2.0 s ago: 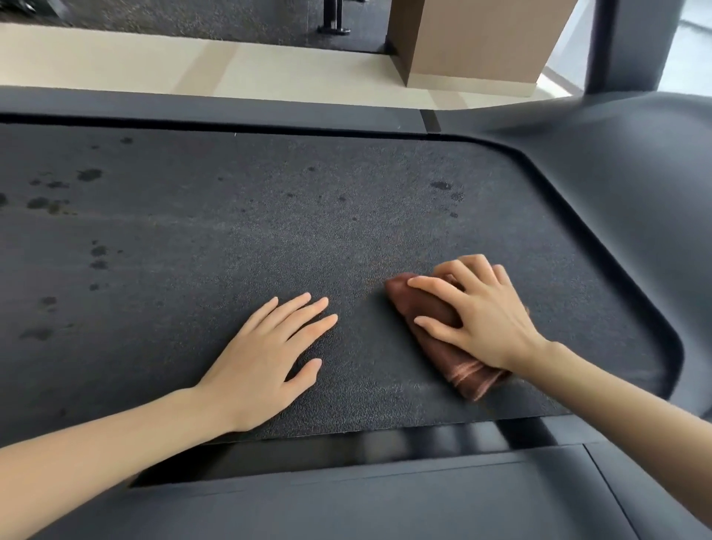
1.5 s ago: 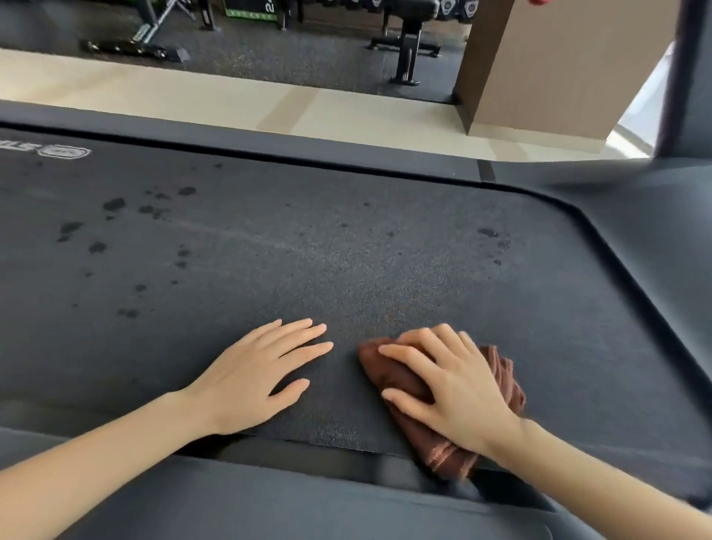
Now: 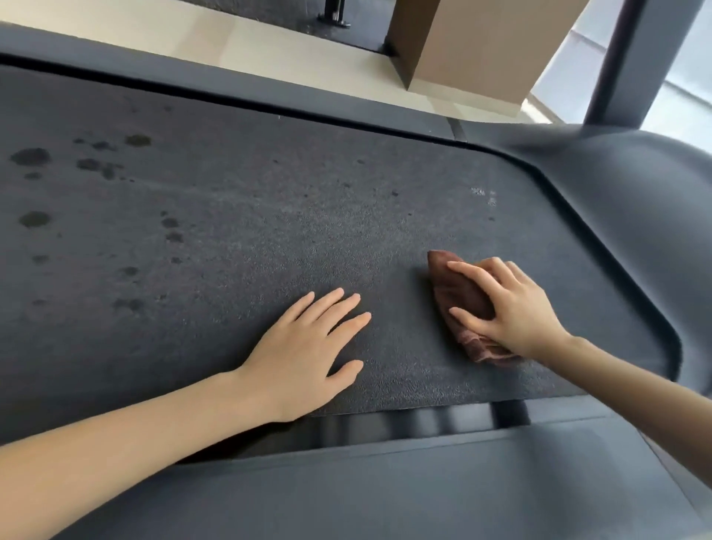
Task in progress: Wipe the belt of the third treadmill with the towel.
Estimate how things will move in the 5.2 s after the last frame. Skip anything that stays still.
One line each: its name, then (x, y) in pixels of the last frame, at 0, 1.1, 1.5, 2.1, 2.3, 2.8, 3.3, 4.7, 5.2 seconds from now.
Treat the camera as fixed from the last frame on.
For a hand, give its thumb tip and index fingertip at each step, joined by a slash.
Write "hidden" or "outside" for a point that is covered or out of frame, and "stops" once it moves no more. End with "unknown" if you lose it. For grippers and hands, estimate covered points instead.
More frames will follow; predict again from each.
brown towel: (476, 310) (343, 241) (361, 327) (332, 269) (330, 258) (333, 298) (284, 294) (232, 242) (207, 233)
left hand: (365, 356)/(373, 304) (246, 312)/(263, 270) (246, 312)/(262, 269) (244, 313)/(257, 276) (240, 313)/(253, 281) (246, 312)/(260, 269) (81, 369)/(98, 309) (30, 401)/(61, 341) (17, 388)/(47, 341)
right hand: (448, 307)/(451, 265) (309, 227)/(321, 198) (324, 330)/(326, 286) (290, 257)/(303, 230) (293, 247)/(302, 222) (290, 289)/(296, 258) (230, 289)/(242, 255) (175, 232)/(188, 204) (146, 216)/(164, 191)

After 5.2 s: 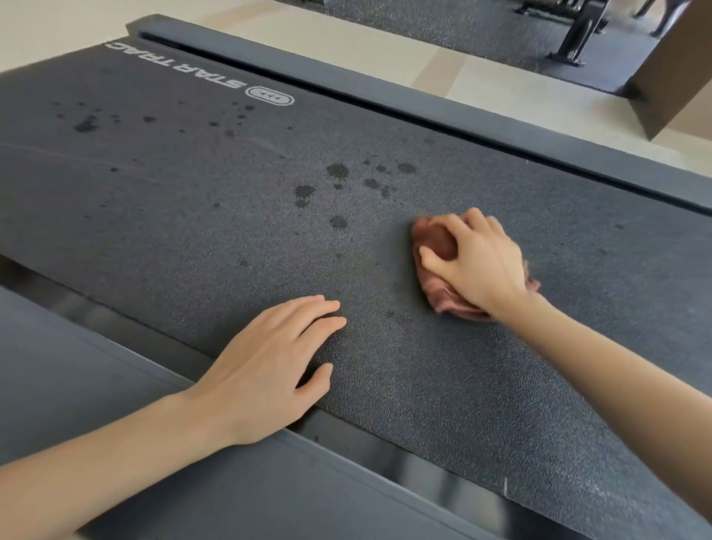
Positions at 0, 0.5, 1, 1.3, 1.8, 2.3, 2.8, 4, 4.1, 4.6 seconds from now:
brown towel: (463, 269) (452, 257) (460, 307) (403, 289) (366, 274) (367, 255) (396, 290) (207, 301) (246, 310) (279, 290)
left hand: (330, 364)/(339, 327) (332, 364)/(340, 326) (302, 375)/(319, 331) (297, 369)/(311, 323) (296, 367)/(307, 326) (168, 292)/(194, 254) (161, 265)/(191, 245) (156, 261)/(171, 222) (154, 260)/(169, 226) (145, 263)/(175, 230)
right hand: (421, 242)/(435, 222) (410, 232)/(426, 212) (419, 291)/(413, 264) (355, 274)/(360, 246) (316, 259)/(322, 232) (323, 232)/(334, 209) (363, 252)/(387, 237) (164, 273)/(190, 248) (211, 289)/(231, 264) (248, 270)/(260, 245)

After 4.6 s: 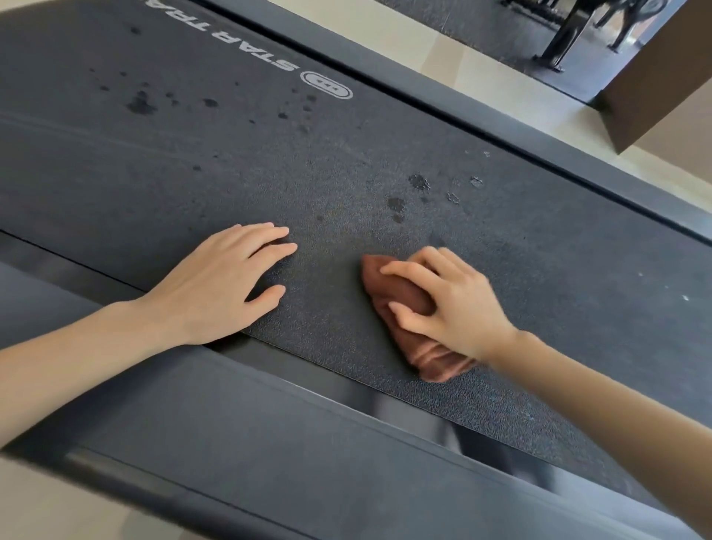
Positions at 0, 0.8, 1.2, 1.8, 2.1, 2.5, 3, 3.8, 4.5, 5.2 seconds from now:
brown towel: (421, 318) (391, 317) (387, 223) (403, 232) (284, 253) (307, 225) (276, 274) (259, 233) (228, 167) (210, 174)
left hand: (280, 288)/(289, 246) (248, 283)/(259, 244) (229, 275)/(241, 234) (191, 270)/(207, 226) (172, 265)/(192, 220) (130, 265)/(148, 221) (84, 248)/(96, 197) (71, 244)/(88, 197) (65, 243)/(71, 200) (26, 226)/(56, 184)
right hand: (391, 298)/(388, 269) (363, 299)/(356, 267) (354, 191)/(371, 176) (366, 203)/(381, 188) (234, 237)/(241, 200) (260, 210)/(279, 179) (242, 263)/(250, 227) (222, 215)/(233, 186) (175, 146)/(192, 125) (154, 149)/(177, 130)

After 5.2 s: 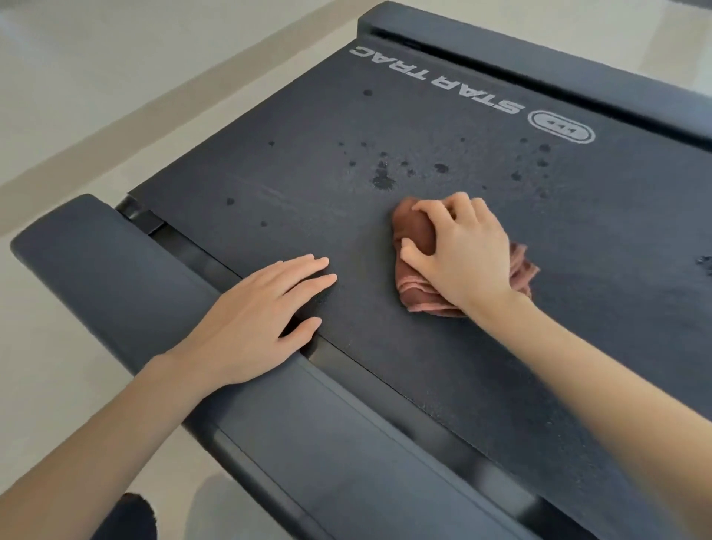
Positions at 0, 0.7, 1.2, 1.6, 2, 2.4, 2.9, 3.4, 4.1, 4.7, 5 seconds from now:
brown towel: (454, 261) (358, 240) (403, 269) (255, 264) (300, 159) (213, 239) (219, 150) (284, 143) (422, 155) (448, 168) (343, 179)
left hand: (314, 317)/(333, 275) (217, 243)/(230, 208) (185, 230)/(194, 193) (170, 227)/(183, 193) (161, 225)/(172, 196) (147, 215)/(148, 190) (142, 224)/(122, 185) (155, 210)/(154, 176) (263, 195)/(274, 165) (237, 199)/(257, 168) (258, 160)/(266, 134)
right hand: (407, 236)/(423, 212) (322, 215)/(341, 192) (375, 234)/(401, 217) (221, 259)/(249, 225) (263, 131)/(285, 113) (167, 235)/(181, 213) (158, 136)/(180, 117) (243, 122)/(262, 105) (385, 121)/(408, 112) (410, 138)/(428, 127) (305, 151)/(322, 144)

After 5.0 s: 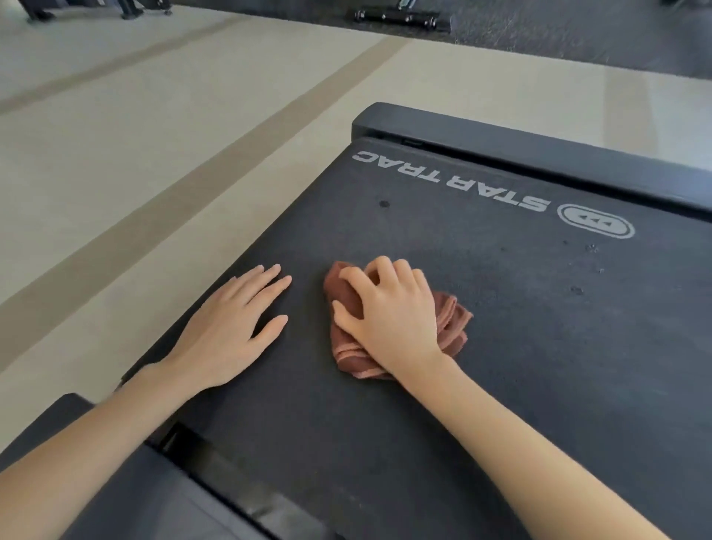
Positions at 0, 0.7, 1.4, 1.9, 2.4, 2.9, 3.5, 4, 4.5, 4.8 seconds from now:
brown towel: (389, 322) (382, 281) (380, 295) (386, 282) (495, 249) (365, 260) (273, 287) (401, 219) (364, 225) (355, 221)
left hand: (286, 313)/(287, 274) (248, 298)/(278, 267) (218, 308)/(259, 287) (230, 305)/(268, 283) (334, 201)/(356, 177) (351, 207)/(378, 182) (328, 199)/(358, 182) (330, 191)/(360, 176) (345, 170)/(375, 160) (375, 162)/(405, 156)
right hand: (342, 297)/(357, 281) (354, 249)/(375, 236) (353, 257)/(378, 250) (355, 248)/(374, 239) (467, 209)/(497, 204) (359, 220)/(383, 222) (286, 248)/(315, 255) (392, 184)/(417, 185) (356, 193)/(375, 195) (355, 193)/(373, 196)

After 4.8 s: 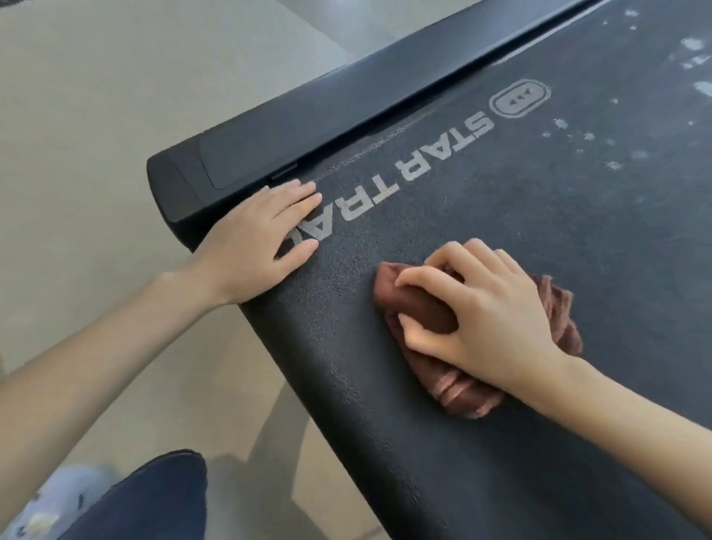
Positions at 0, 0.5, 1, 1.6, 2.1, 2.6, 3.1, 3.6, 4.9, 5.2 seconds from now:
brown towel: (469, 336) (361, 235) outside (360, 247) (363, 333) (464, 219) (333, 260) (420, 186) (406, 288) (412, 272)
left hand: (314, 240)/(317, 195) (268, 218)/(294, 186) (260, 223)/(300, 186) (263, 199)/(290, 167) (300, 207)/(346, 167) (316, 209)/(346, 175) (276, 184)/(303, 151) (271, 178)/(305, 144) (274, 178)/(306, 147) (272, 169)/(305, 144)
right hand: (401, 307)/(405, 282) (316, 193)/(343, 189) (501, 454)/(551, 454) (328, 191)/(363, 187) (338, 276)/(363, 263) (428, 168)/(462, 161) (294, 215)/(320, 200) (381, 135)/(411, 132) (362, 236)/(390, 232) (363, 220)/(389, 214)

